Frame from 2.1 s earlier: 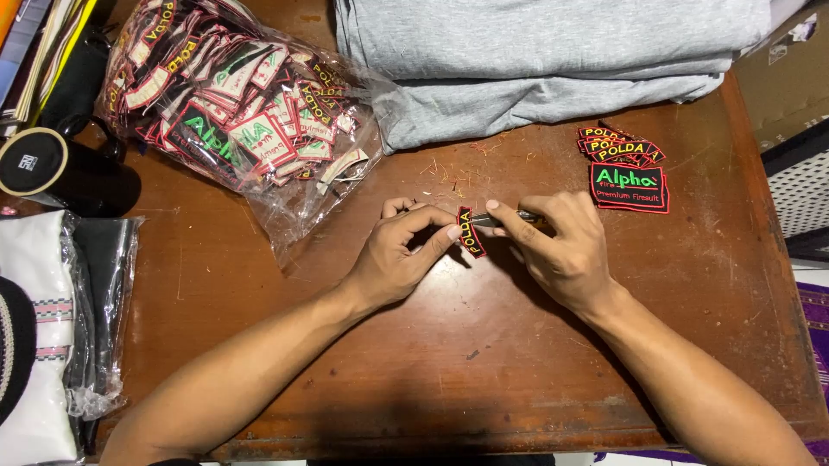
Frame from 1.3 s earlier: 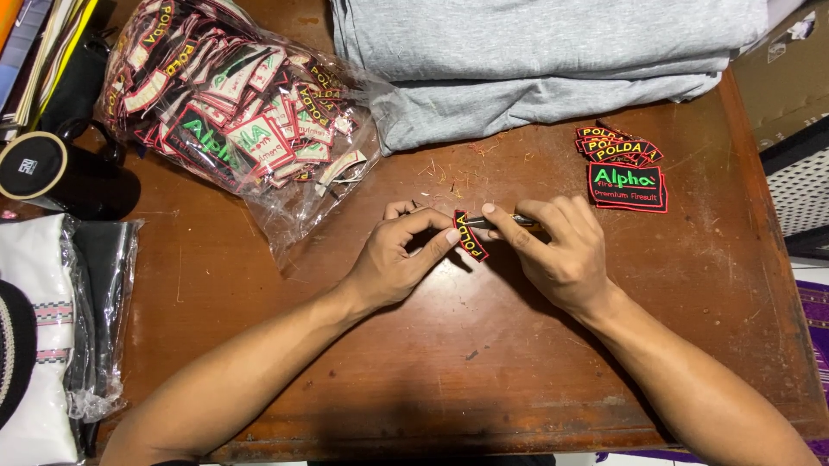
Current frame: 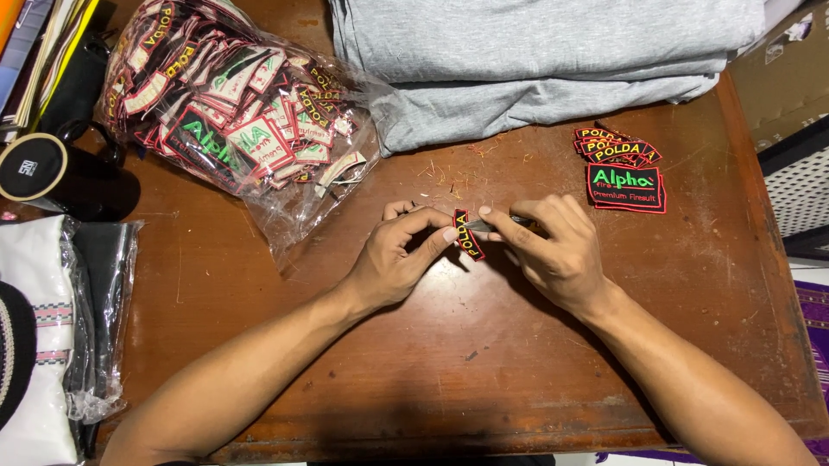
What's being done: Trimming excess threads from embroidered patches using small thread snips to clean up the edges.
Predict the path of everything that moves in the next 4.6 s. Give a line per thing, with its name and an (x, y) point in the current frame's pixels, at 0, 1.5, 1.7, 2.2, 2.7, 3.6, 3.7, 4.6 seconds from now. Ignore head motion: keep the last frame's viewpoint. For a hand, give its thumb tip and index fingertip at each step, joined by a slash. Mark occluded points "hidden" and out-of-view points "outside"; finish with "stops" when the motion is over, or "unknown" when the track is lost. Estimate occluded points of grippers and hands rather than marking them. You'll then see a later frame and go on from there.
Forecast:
curved black POLDA patch with red border: (466, 236) (466, 234) (466, 234) (466, 236) (458, 243) (463, 246) (463, 246) (433, 261)
small dark thread snips with yellow trim: (503, 225) (502, 225) (503, 225) (503, 227) (500, 226) (509, 214) (509, 215) (490, 238)
left hand: (454, 232)/(460, 234) (453, 232)/(462, 231) (453, 232)/(463, 233) (456, 235)/(463, 236) (451, 236)/(452, 237) (457, 238)/(456, 244) (458, 239)/(457, 243) (445, 248)/(442, 268)
right hand: (494, 231)/(483, 214) (494, 236)/(484, 214) (493, 237)/(484, 216) (492, 239)/(486, 218) (494, 237)/(486, 216) (503, 226)/(496, 203) (499, 228)/(495, 204) (488, 246)/(478, 232)

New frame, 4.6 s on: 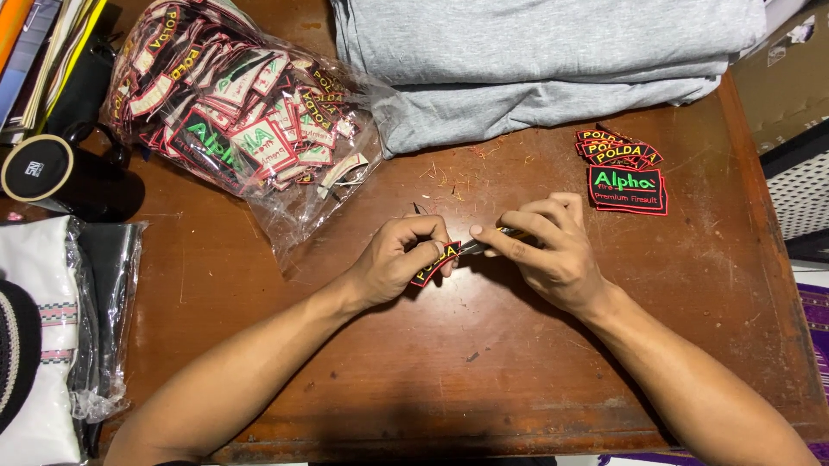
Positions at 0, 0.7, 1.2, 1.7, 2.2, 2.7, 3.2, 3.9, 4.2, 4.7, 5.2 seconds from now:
curved black POLDA patch with red border: (435, 263) (434, 264) (435, 265) (434, 271) (431, 270) (431, 274) (432, 276) (464, 262) (461, 250) (465, 256) (471, 257)
small dark thread snips with yellow trim: (492, 239) (489, 241) (486, 245) (485, 248) (482, 251) (481, 254) (482, 255) (516, 236) (510, 245) (514, 249) (503, 257)
left hand: (447, 250)/(444, 269) (448, 251)/(444, 273) (448, 255)/(441, 275) (449, 259)/(441, 277) (447, 257)/(441, 270) (446, 262)/(438, 271) (449, 266)/(440, 277) (467, 255)/(466, 262) (461, 236)/(464, 246) (468, 245)/(466, 251) (460, 251)/(462, 243)
right hand: (490, 248)/(480, 233) (487, 247)/(477, 237) (488, 252)/(477, 242) (487, 253)/(476, 243) (485, 256)/(477, 246) (484, 258)/(476, 246) (486, 259)/(475, 249) (485, 258)/(484, 240) (479, 259)/(476, 252) (481, 253)/(478, 248) (477, 266)/(481, 251)

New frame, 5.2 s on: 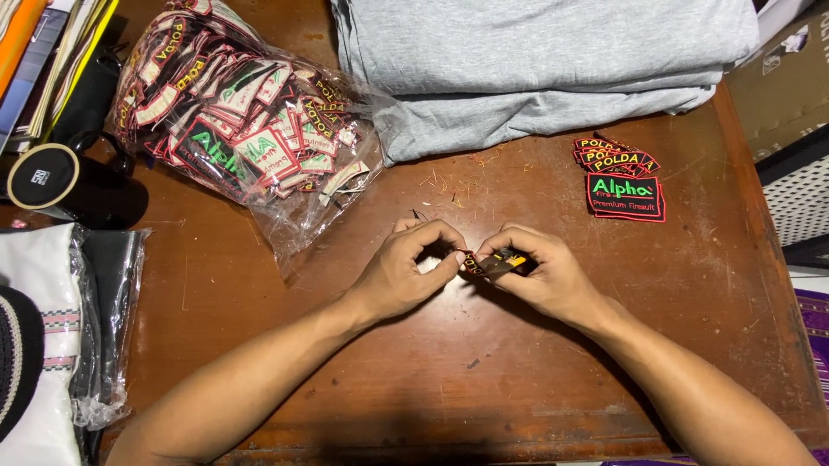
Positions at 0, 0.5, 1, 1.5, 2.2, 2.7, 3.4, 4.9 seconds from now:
small dark thread snips with yellow trim: (503, 264) (504, 269) (504, 267) (504, 267) (508, 260) (507, 260) (514, 252) (496, 242)
right hand: (476, 273)/(480, 258) (482, 286)/(482, 269) (478, 277)/(485, 263) (479, 279)/(484, 262) (481, 264)/(490, 254) (483, 265)/(487, 253) (483, 262)/(479, 255) (489, 254)/(484, 231)

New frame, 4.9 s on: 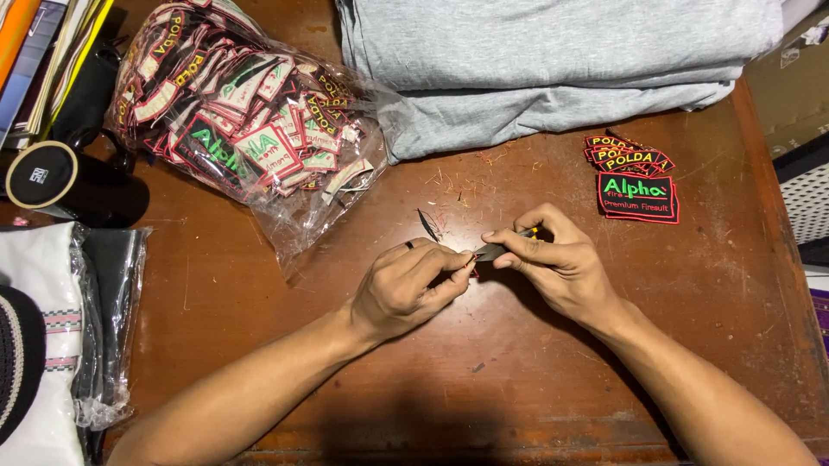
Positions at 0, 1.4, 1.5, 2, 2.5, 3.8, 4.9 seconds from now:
small dark thread snips with yellow trim: (504, 246) (501, 246) (500, 246) (501, 245) (498, 247) (523, 274) (519, 276)
left hand: (469, 266)/(463, 266) (466, 266)/(460, 266) (466, 265)/(460, 267) (464, 262)/(458, 266) (460, 260)/(458, 266) (476, 277)/(479, 248) (461, 252)/(461, 226)
right hand: (496, 258)/(491, 234) (492, 254)/(486, 237) (492, 254)/(487, 237) (496, 253)/(491, 238) (492, 256)/(486, 239) (477, 280)/(474, 264) (469, 270)/(461, 263)

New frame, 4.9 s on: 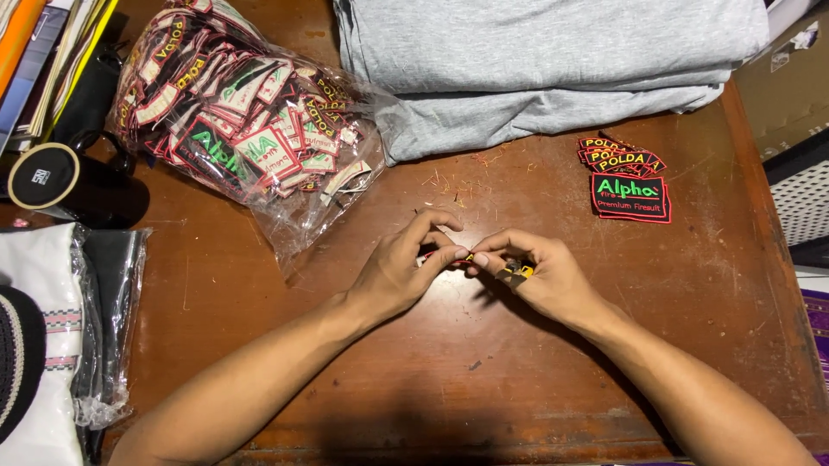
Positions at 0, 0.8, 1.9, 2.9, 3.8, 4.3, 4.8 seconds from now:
small dark thread snips with yellow trim: (514, 273) (520, 264) (516, 266) (545, 255) (521, 268) stops
right hand: (465, 267)/(458, 261) (477, 250)/(472, 251) (463, 275)/(461, 254) (506, 248)/(484, 242) (468, 261)/(460, 266) stops

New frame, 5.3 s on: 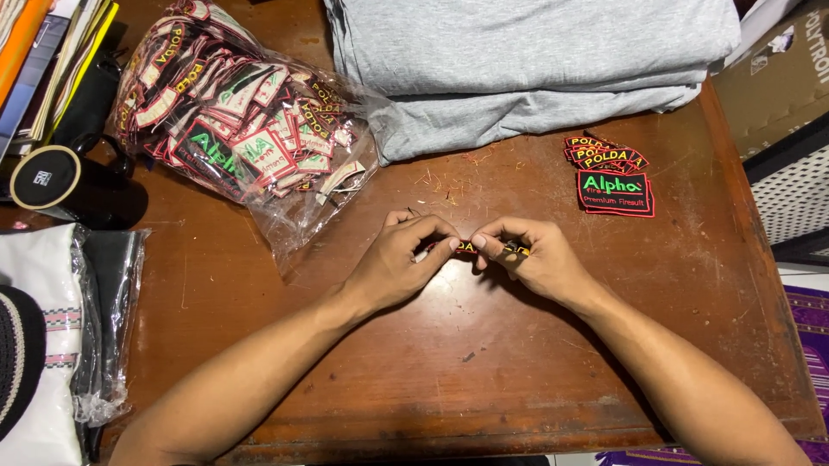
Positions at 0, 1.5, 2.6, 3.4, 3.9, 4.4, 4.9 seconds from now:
curved black POLDA patch with red border: (461, 247) (459, 222) (471, 254) (464, 243) (464, 244) (466, 251) (467, 251)
small dark thread snips with yellow trim: (513, 254) (520, 233) (521, 261) stops
left hand: (455, 244)/(456, 243) (439, 233)/(443, 227) (463, 258)/(471, 240) (456, 242)/(457, 238) (457, 241)/(456, 241) (462, 248)/(461, 245) (460, 247)/(461, 246)
right hand: (468, 245)/(463, 251) (473, 232)/(471, 217) (487, 232)/(484, 240) (462, 254)/(454, 244) (464, 263)/(459, 254) (466, 257)/(465, 264) (475, 248)/(473, 262)

